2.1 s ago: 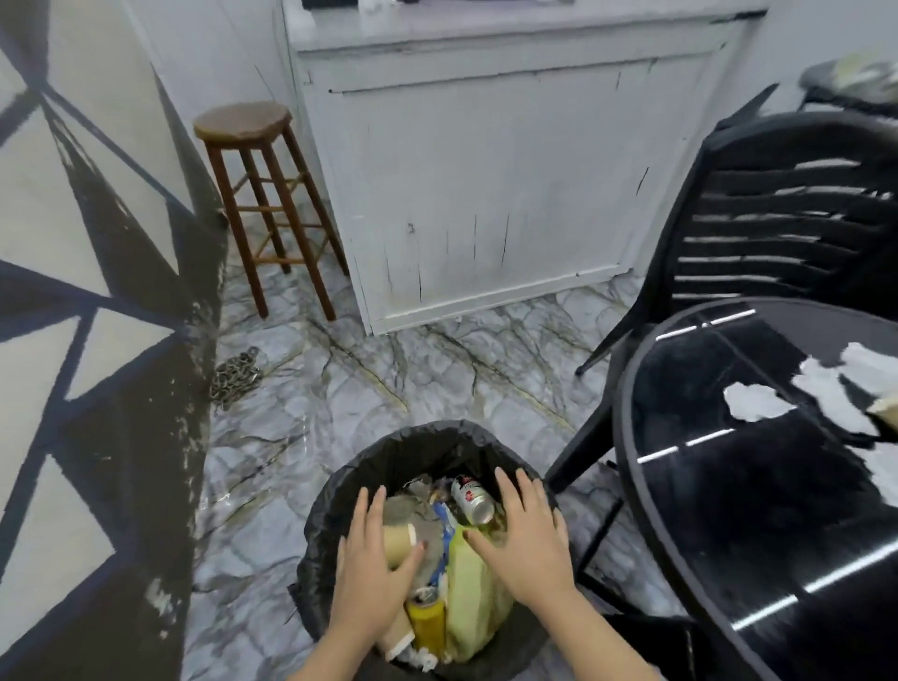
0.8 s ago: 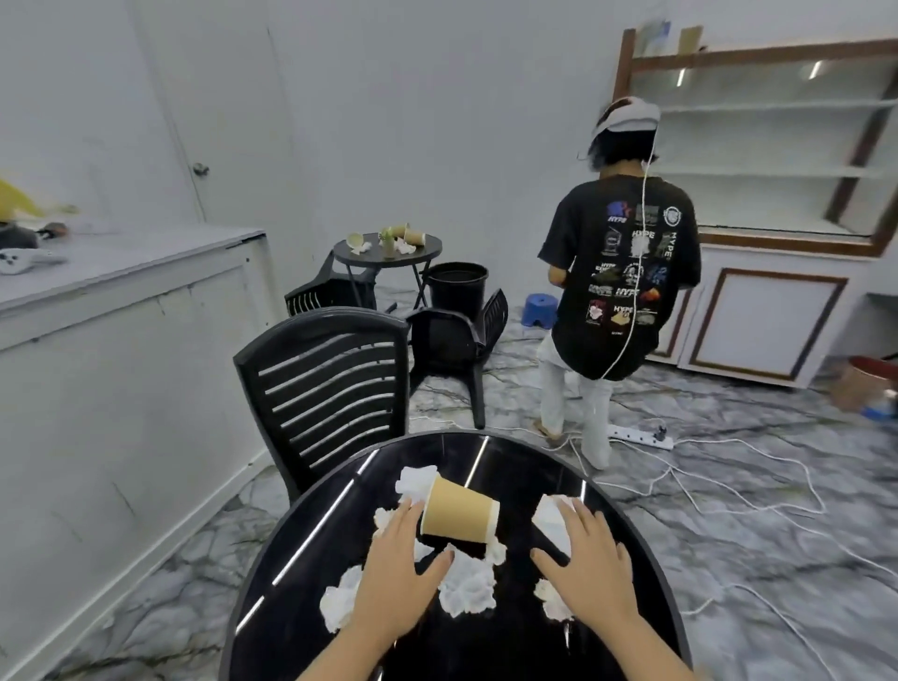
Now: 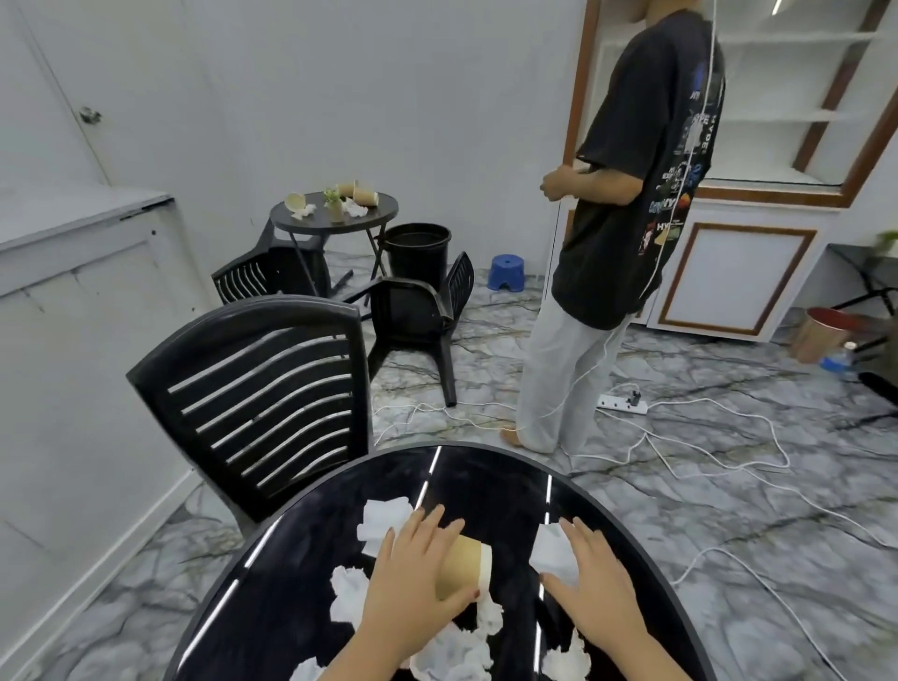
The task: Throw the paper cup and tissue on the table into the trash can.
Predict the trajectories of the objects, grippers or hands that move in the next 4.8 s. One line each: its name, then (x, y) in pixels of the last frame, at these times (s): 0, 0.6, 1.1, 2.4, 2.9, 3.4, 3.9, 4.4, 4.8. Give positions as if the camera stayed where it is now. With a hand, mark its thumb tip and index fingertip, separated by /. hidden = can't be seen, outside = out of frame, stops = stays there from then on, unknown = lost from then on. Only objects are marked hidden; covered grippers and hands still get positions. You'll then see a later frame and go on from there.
brown paper cup: (462, 567) (456, 555) (352, 629) hidden hidden hidden hidden hidden hidden
smooth white tissue: (553, 552) (550, 557) (535, 585) outside outside stops
left hand: (479, 586)/(463, 511) (483, 585)/(466, 521) outside/(346, 595) outside outside outside outside outside/(323, 643) outside/(338, 635)
right hand: (538, 568)/(560, 513) (549, 575)/(549, 536) (546, 594)/(536, 570) outside outside outside outside outside/(496, 596) outside/(457, 593)

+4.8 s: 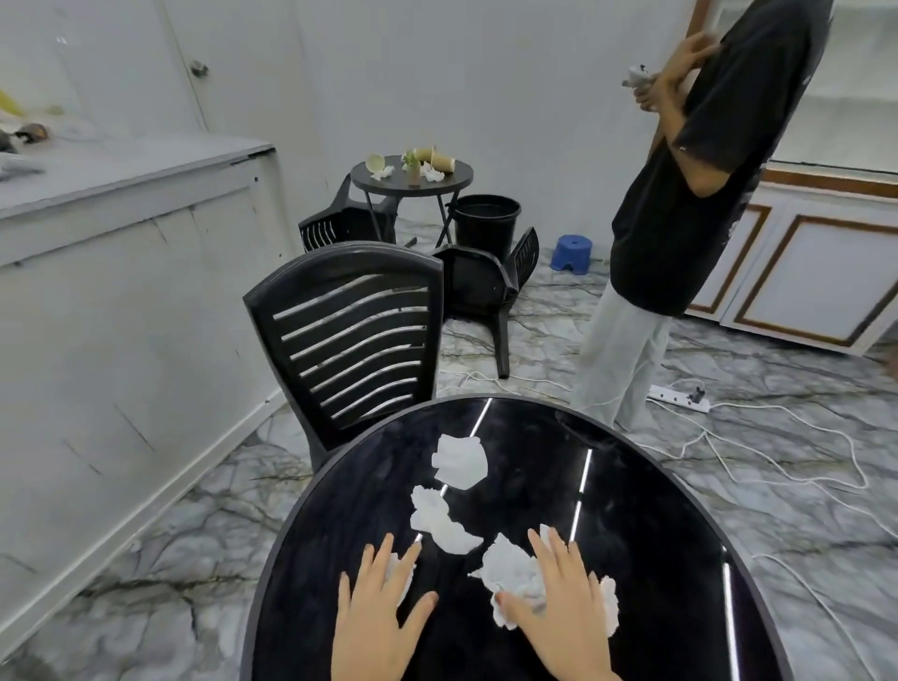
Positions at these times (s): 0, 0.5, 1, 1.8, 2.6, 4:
small white tissue: (398, 577) (404, 575) outside hidden hidden hidden
large crumpled white tissue: (511, 576) (527, 571) (425, 619) outside outside outside
left hand: (436, 597)/(423, 538) (398, 575)/(407, 546) outside/(294, 639) outside outside (448, 533)/(432, 486)
right hand: (500, 594)/(530, 524) (535, 587)/(529, 555) (432, 626)/(413, 605) outside outside (480, 505)/(497, 453)

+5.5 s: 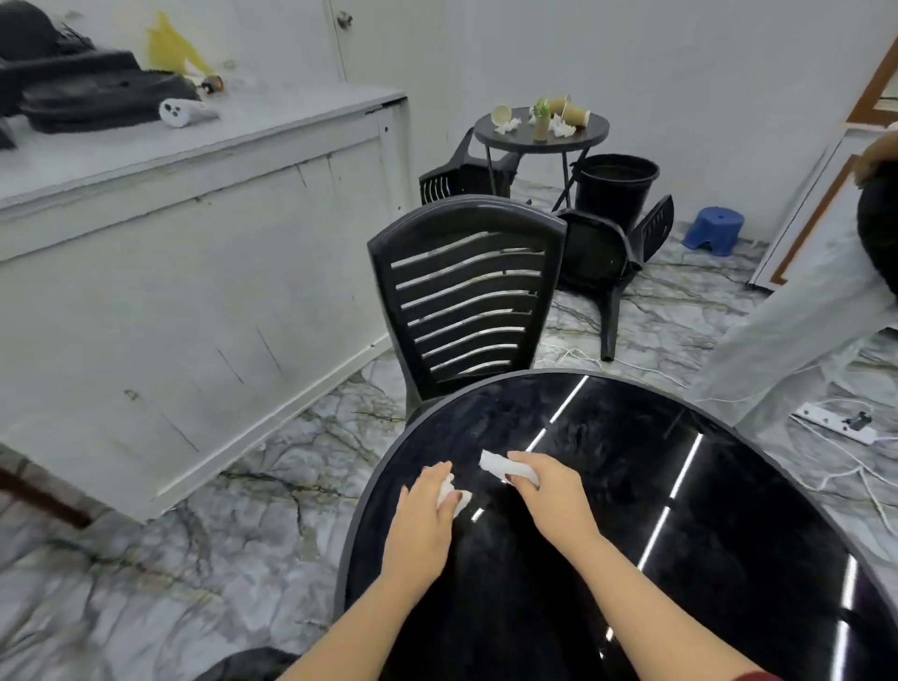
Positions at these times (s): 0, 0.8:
long crumpled white tissue: (452, 496) outside
squarish white tissue: (507, 468) outside
left hand: (454, 488)/(451, 458) outside
right hand: (515, 472)/(509, 452) outside

